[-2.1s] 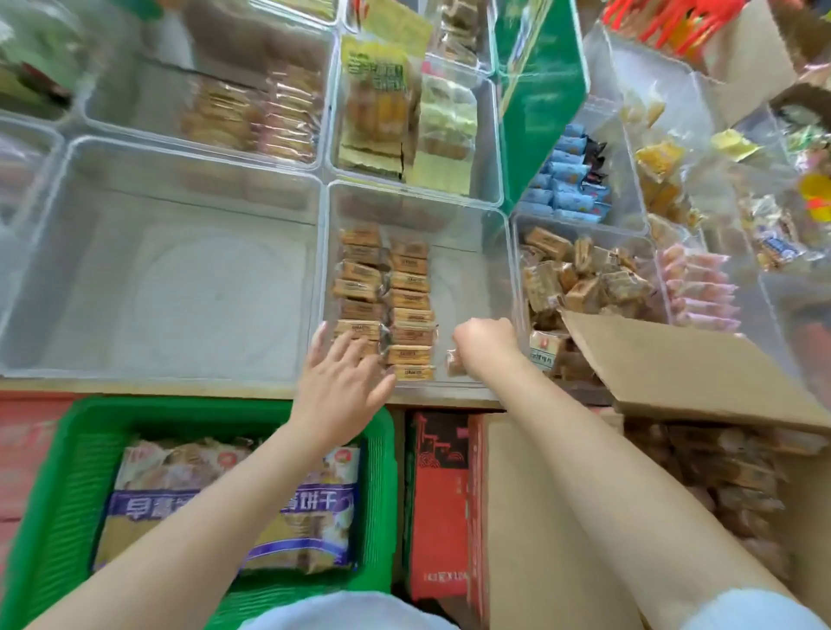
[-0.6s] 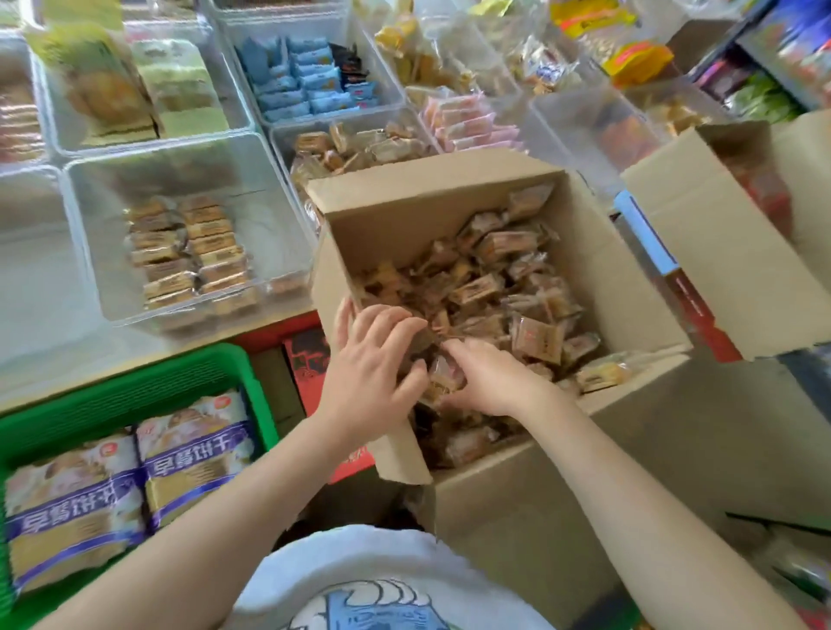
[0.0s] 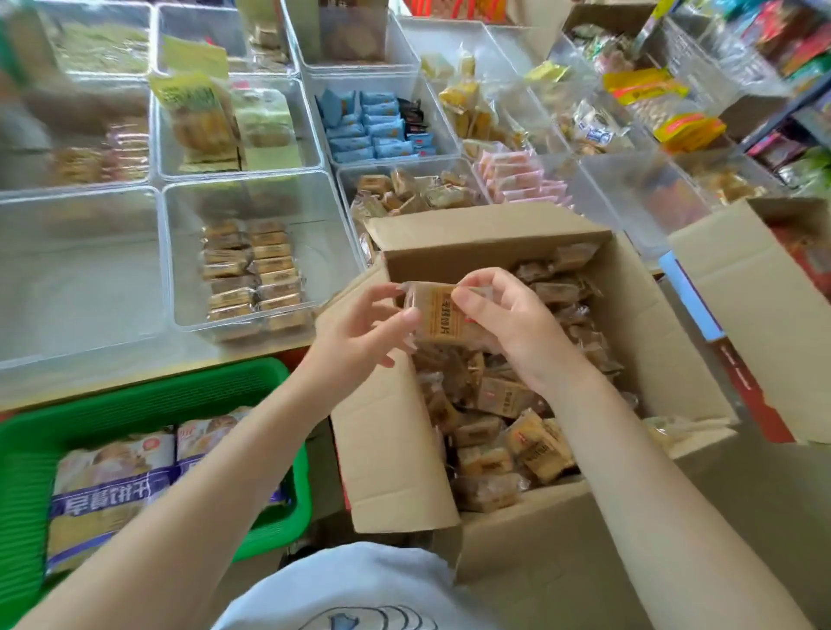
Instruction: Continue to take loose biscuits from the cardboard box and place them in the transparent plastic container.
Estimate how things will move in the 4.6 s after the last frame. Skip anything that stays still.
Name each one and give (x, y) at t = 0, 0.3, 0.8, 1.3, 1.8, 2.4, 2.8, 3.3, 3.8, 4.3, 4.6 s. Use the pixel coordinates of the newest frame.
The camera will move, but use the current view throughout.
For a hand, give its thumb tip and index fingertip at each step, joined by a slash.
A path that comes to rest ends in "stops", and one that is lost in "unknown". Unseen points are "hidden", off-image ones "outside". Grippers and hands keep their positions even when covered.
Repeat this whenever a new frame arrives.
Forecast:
wrapped brown biscuit: (441, 313) (324, 302) (308, 265) (318, 297) stops
wrapped brown biscuit: hidden hidden hidden hidden hidden (454, 379) (439, 367) (344, 279) (290, 218) (311, 277) (312, 284)
left hand: (415, 311)/(410, 289) (335, 317)/(320, 296) (243, 301)/(234, 294) (241, 302)/(234, 308) (340, 326)/(333, 295) (422, 369)/(389, 295) (427, 370)/(392, 314) (360, 302)/(348, 278) (236, 283)/(232, 266) (242, 310)/(242, 322) (241, 310)/(240, 322)
right hand: (452, 292)/(451, 293) (333, 316)/(330, 284) (318, 246)/(307, 246) (321, 287)/(320, 293) (370, 249)/(357, 260) (446, 397)/(442, 363) (438, 381)/(438, 360) (365, 280)/(356, 262) (287, 219)/(289, 203) (319, 263)/(311, 266) (320, 273)/(313, 279)

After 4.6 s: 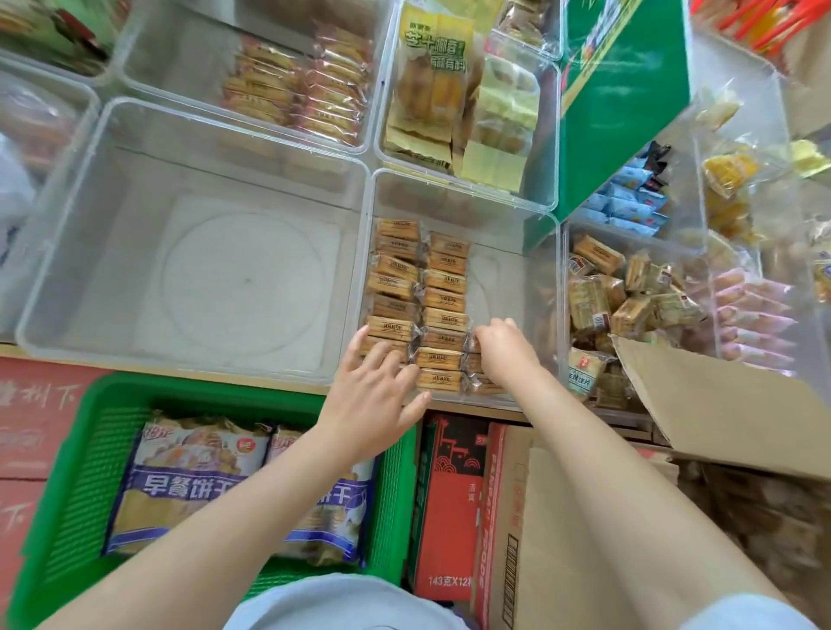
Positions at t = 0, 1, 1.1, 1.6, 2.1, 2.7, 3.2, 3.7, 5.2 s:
wrapped brown biscuit: hidden hidden (669, 615) (691, 623) (633, 489) (499, 298) (479, 324) (488, 323) (488, 323)
left hand: (426, 390)/(404, 381) outside/(719, 605) outside/(727, 615) outside/(727, 619) (640, 545)/(652, 506) (417, 349)/(406, 338) (418, 349)/(397, 343) (503, 413)/(502, 410) (731, 565)/(691, 502)
right hand: (502, 347)/(484, 342) outside/(681, 628) outside/(669, 605) outside/(704, 620) (658, 557)/(649, 502) (513, 301)/(507, 293) (497, 328)/(484, 325) (700, 394)/(672, 390) (765, 571)/(730, 529)

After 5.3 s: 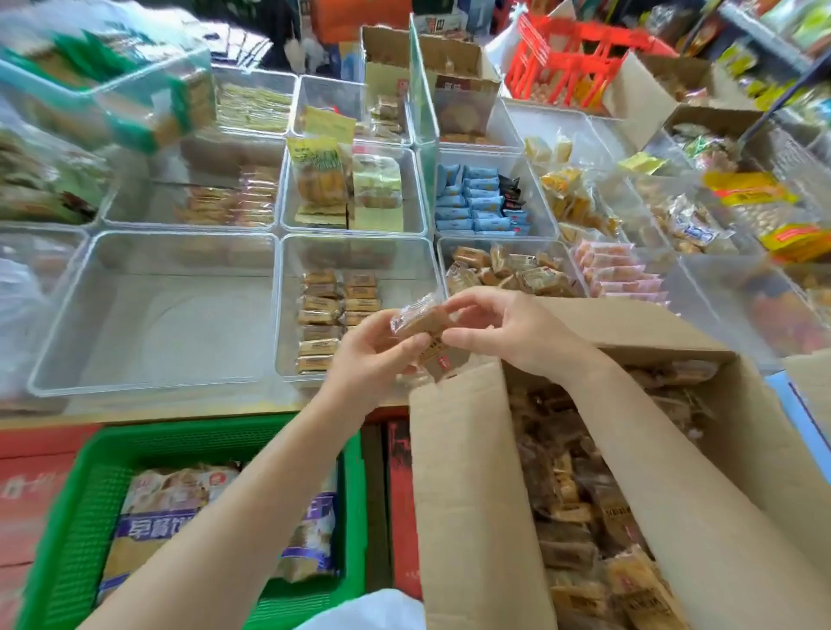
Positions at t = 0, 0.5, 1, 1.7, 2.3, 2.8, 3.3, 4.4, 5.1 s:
wrapped brown biscuit: (421, 320) (402, 288) (395, 320) stops
wrapped brown biscuit: hidden hidden hidden hidden (526, 474) (544, 401) (387, 334) (394, 307) (399, 306)
left hand: (429, 340)/(420, 320) (333, 348)/(328, 330) (328, 350)/(326, 347) (523, 462)/(492, 400) (538, 504)/(491, 414) (589, 496)/(556, 384) (371, 308)/(381, 325) (326, 342)/(323, 345) (552, 531)/(544, 449)
right hand: (440, 334)/(436, 316) (404, 289)/(406, 277) (406, 316)/(402, 317) (547, 380)/(531, 385) (533, 478)/(543, 487) (582, 413)/(554, 414) (399, 338)/(378, 305) (383, 299)/(383, 294) (559, 498)/(553, 503)

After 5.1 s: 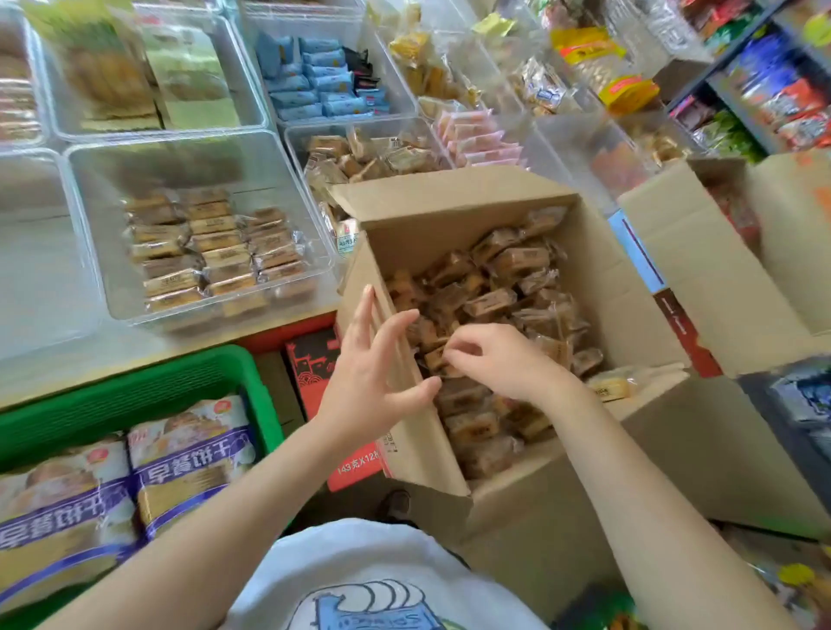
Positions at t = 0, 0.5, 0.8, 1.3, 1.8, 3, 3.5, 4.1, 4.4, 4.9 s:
wrapped brown biscuit: hidden (460, 384) (383, 303) (236, 204) (248, 207) (256, 204) stops
wrapped brown biscuit: hidden hidden hidden hidden hidden (414, 328) (428, 270) (217, 203) (238, 172) (239, 174)
left hand: (439, 380)/(422, 313) (440, 381)/(424, 320) (371, 304)/(368, 270) (180, 254)/(151, 231) (181, 281)/(155, 261) (404, 325)/(370, 253) (407, 297)/(380, 250) (154, 243)/(137, 242) (139, 261)/(139, 274) (154, 276)/(125, 261)
right hand: (445, 353)/(442, 360) (472, 375)/(459, 374) (393, 275)/(371, 292) (240, 200)/(234, 185) (255, 194)/(252, 194) (411, 344)/(412, 319) (441, 254)/(439, 251) (217, 203)/(221, 190) (243, 170)/(239, 161) (252, 169)/(246, 156)

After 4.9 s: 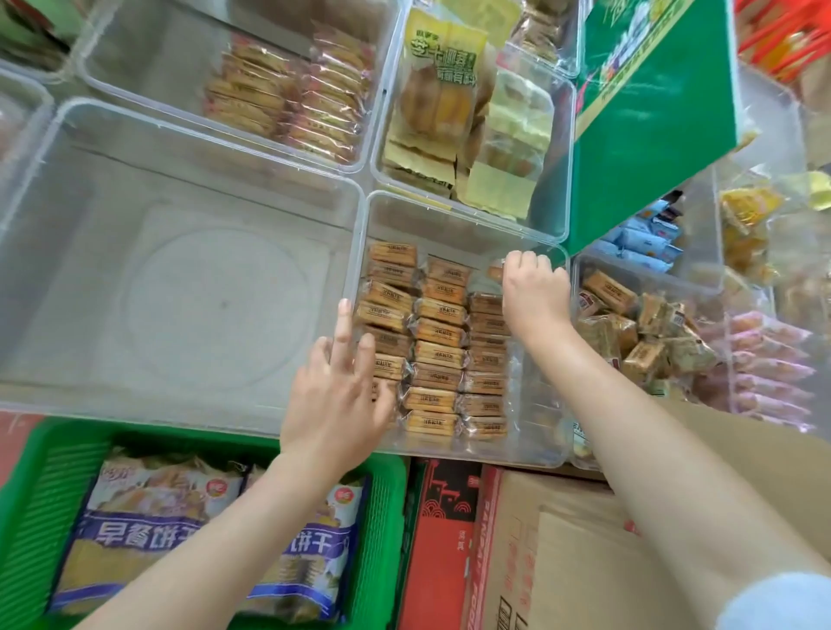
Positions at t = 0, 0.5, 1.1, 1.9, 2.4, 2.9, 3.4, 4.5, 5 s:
wrapped brown biscuit: (499, 271) (481, 281) (493, 282) stops
wrapped brown biscuit: hidden hidden hidden outside outside (404, 411) (374, 407) (378, 401) (378, 401)
left hand: (383, 383)/(360, 340) (384, 381)/(361, 339) (379, 380)/(364, 334) outside outside (376, 426)/(382, 393) (377, 472)/(376, 416) outside outside
right hand: (524, 284)/(523, 264) (495, 305)/(490, 268) (496, 324)/(484, 308) outside outside (414, 426)/(408, 394) (380, 415)/(383, 404) outside outside

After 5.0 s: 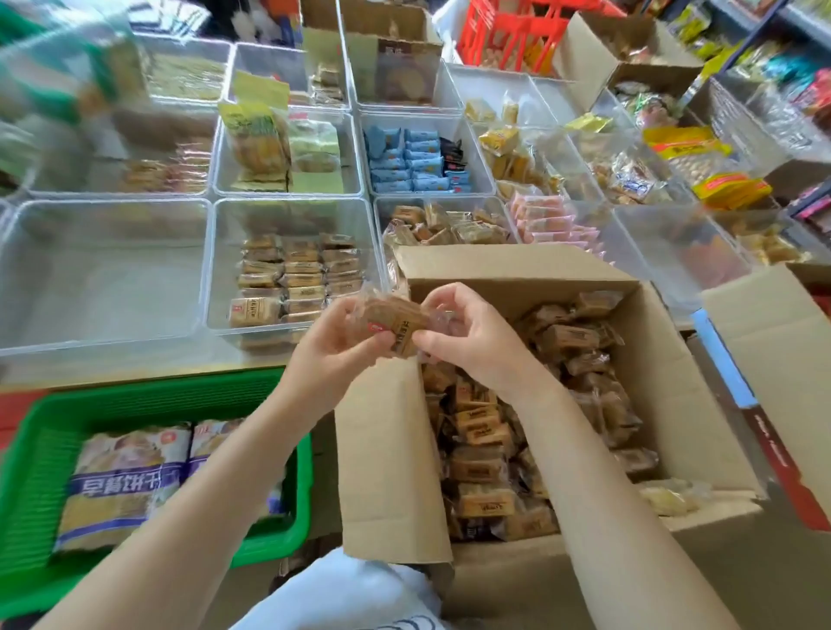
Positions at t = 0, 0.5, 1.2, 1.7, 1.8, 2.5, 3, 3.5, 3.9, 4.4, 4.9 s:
wrapped brown biscuit: (400, 322) (264, 285) (254, 311) (249, 314) (250, 306) (251, 308) (251, 308) (251, 308) (251, 308) (251, 308) hidden
wrapped golden biscuit: hidden hidden hidden hidden hidden hidden (423, 353) (418, 339) (455, 330) (314, 278) (222, 275)
left hand: (393, 338)/(382, 307) (223, 332)/(208, 291) (233, 344)/(230, 324) (242, 323)/(228, 290) (238, 323)/(225, 290) (453, 376)/(438, 314) (434, 373)/(436, 319) (436, 371)/(437, 315) (448, 358)/(438, 312) (299, 285)/(303, 279) (196, 265)/(214, 278)
right hand: (411, 334)/(418, 310) (271, 290)/(266, 272) (245, 322)/(254, 293) (239, 305)/(239, 302) (242, 302)/(243, 297) (477, 330)/(466, 334) (405, 363)/(411, 357) (408, 343)/(407, 333) (477, 308)/(474, 308) (330, 254)/(330, 249) (243, 267)/(245, 261)

